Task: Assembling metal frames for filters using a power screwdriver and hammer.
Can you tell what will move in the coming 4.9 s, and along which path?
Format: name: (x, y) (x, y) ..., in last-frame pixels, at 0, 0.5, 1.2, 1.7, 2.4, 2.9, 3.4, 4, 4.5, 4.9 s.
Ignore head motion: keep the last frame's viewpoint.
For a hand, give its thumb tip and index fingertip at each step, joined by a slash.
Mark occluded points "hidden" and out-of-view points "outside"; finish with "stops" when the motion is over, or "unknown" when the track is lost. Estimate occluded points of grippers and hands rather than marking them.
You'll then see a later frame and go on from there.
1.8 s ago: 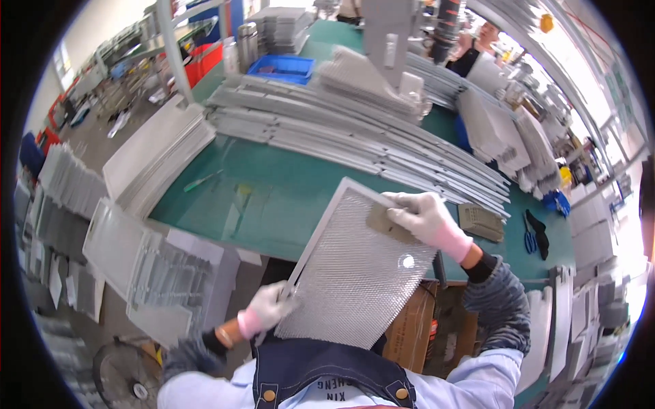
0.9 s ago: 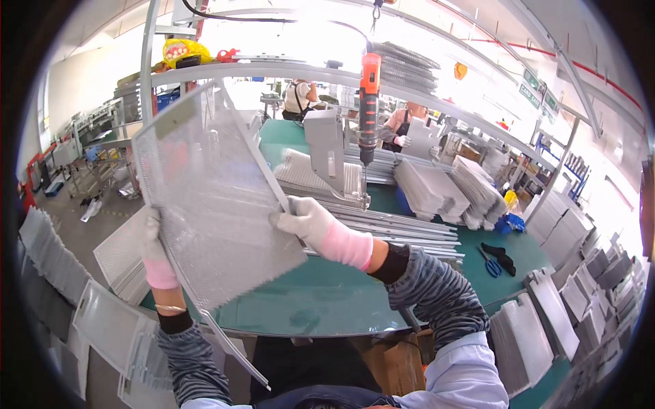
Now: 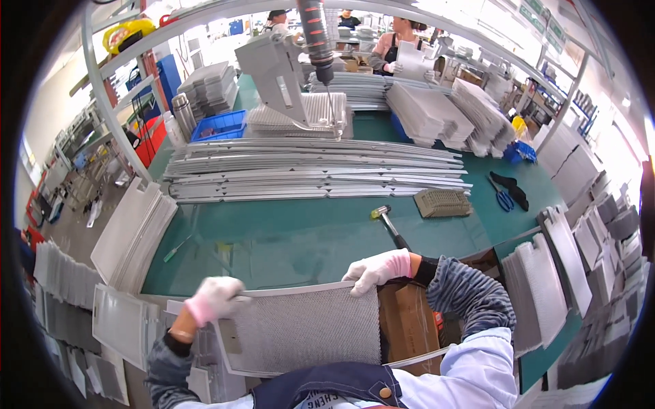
metal-framed mesh filter: (302, 329) (311, 325) (310, 329) (310, 327) (279, 195) (323, 329) (295, 336) (298, 335) (304, 304) (323, 171)
left hand: (253, 297)/(242, 289) (344, 294)/(333, 285) (354, 293)/(335, 289) (336, 314)/(340, 281) (230, 210)/(233, 205) (304, 305)/(298, 296) (261, 316)/(262, 307) (262, 310)/(267, 299) (231, 301)/(236, 291) (256, 196)/(254, 181)
right hand: (353, 297)/(343, 299) (371, 293)/(367, 284) (373, 304)/(355, 282) (374, 301)/(370, 287) (335, 297)/(327, 277) (359, 298)/(366, 287) (295, 308)/(298, 298) (296, 308)/(302, 296) (343, 326)/(320, 313) (347, 225)/(345, 211)

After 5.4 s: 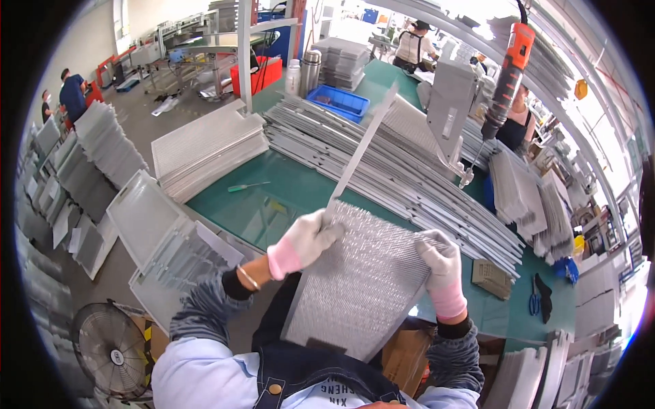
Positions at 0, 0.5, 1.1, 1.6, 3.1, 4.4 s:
metal-framed mesh filter: (358, 281) (352, 297) (362, 298) (373, 303) (369, 304) (358, 220)
left hand: (346, 227)/(335, 226) (353, 254)/(399, 240) (391, 262)/(390, 251) (408, 274)/(407, 265) (411, 274)/(398, 265) (372, 184)/(363, 159)
right hand: (418, 246)/(417, 243) (396, 266)/(395, 262) (405, 274)/(429, 247) (428, 284)/(447, 265) (428, 275)/(433, 263) (442, 247)/(438, 247)

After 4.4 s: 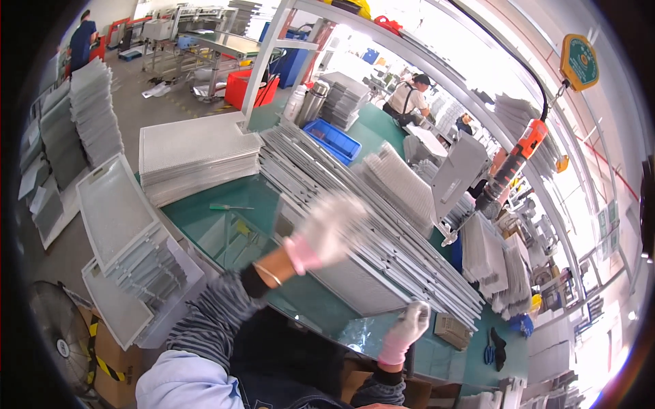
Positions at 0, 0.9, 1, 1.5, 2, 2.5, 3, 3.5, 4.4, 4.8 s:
metal-framed mesh filter: (343, 271) (346, 246) (353, 247) (358, 241) (355, 243) (351, 241) (350, 242) (353, 244) (348, 240) (349, 241)
yellow-faced hammer with black handle: hidden (409, 321) (411, 319) (463, 278) (427, 292) (452, 277) (434, 290) (434, 295) (416, 331) (416, 331)
orange power screwdriver with gray screw feeder: (512, 164) (512, 164) (512, 164) (512, 164) (512, 164) (512, 164) (512, 164) (512, 164) (512, 164) (505, 184)
left hand: (367, 240)/(364, 215) (395, 299)/(407, 270) (401, 293)/(412, 269) (399, 300)/(411, 270) (395, 304)/(399, 277) (399, 304)/(394, 278) (399, 305)/(394, 278) (399, 302)/(392, 276) (398, 294)/(403, 276) (400, 299)/(408, 279)
right hand: (416, 303)/(411, 303) (405, 325)/(412, 321) (409, 320)/(412, 314) (458, 285)/(456, 271) (420, 296)/(418, 282) (426, 287)/(425, 275) (428, 291)/(425, 283) (421, 294)/(419, 285) (415, 314)/(415, 311) (512, 138)/(511, 144)

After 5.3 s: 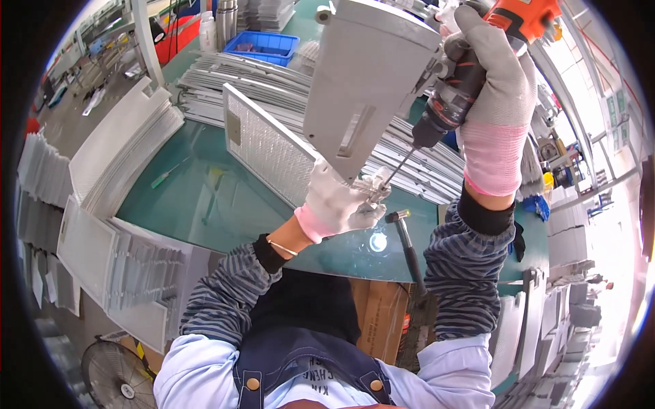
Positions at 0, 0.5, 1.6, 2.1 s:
orange power screwdriver with gray screw feeder: (469, 74) (435, 98) (265, 128) (379, 129)
left hand: (379, 206)/(382, 188) (379, 214)/(386, 182) (373, 225)/(367, 205) (365, 232)/(363, 203)
right hand: (470, 18)/(457, 21) (448, 48)/(446, 51) (311, 154)/(273, 117) (511, 101)/(478, 65)

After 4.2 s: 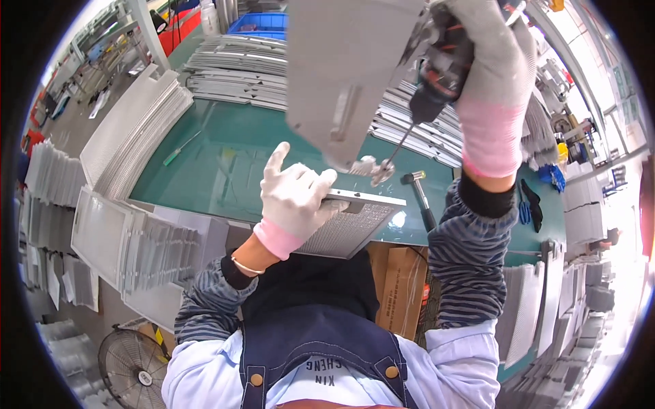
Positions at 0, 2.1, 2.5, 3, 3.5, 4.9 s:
metal-framed mesh filter: (343, 225) (315, 155) (365, 167) (345, 176) (329, 189) (163, 299)
orange power screwdriver with gray screw feeder: (448, 56) hidden hidden outside stops
left hand: (338, 203)/(333, 176) (244, 159)/(246, 151) (285, 175)/(288, 159) (279, 197)/(287, 184) (283, 200)/(288, 186) (154, 308)/(159, 314)
right hand: outside (496, 44)/(488, 11) (406, 204)/(402, 199) (382, 216)/(378, 213) (378, 220)/(375, 211) (321, 226)/(318, 207)

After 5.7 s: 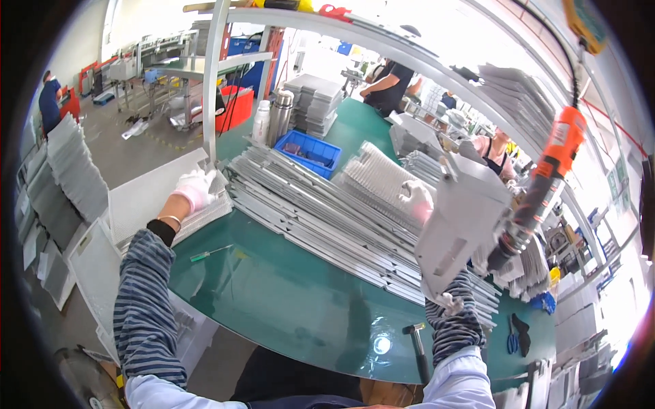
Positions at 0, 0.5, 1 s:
left hand: (219, 202)/(212, 173) (219, 198)/(215, 170) (224, 189)/(223, 161)
right hand: (399, 200)/(407, 182) (401, 196)/(402, 183) (422, 203)/(421, 194)

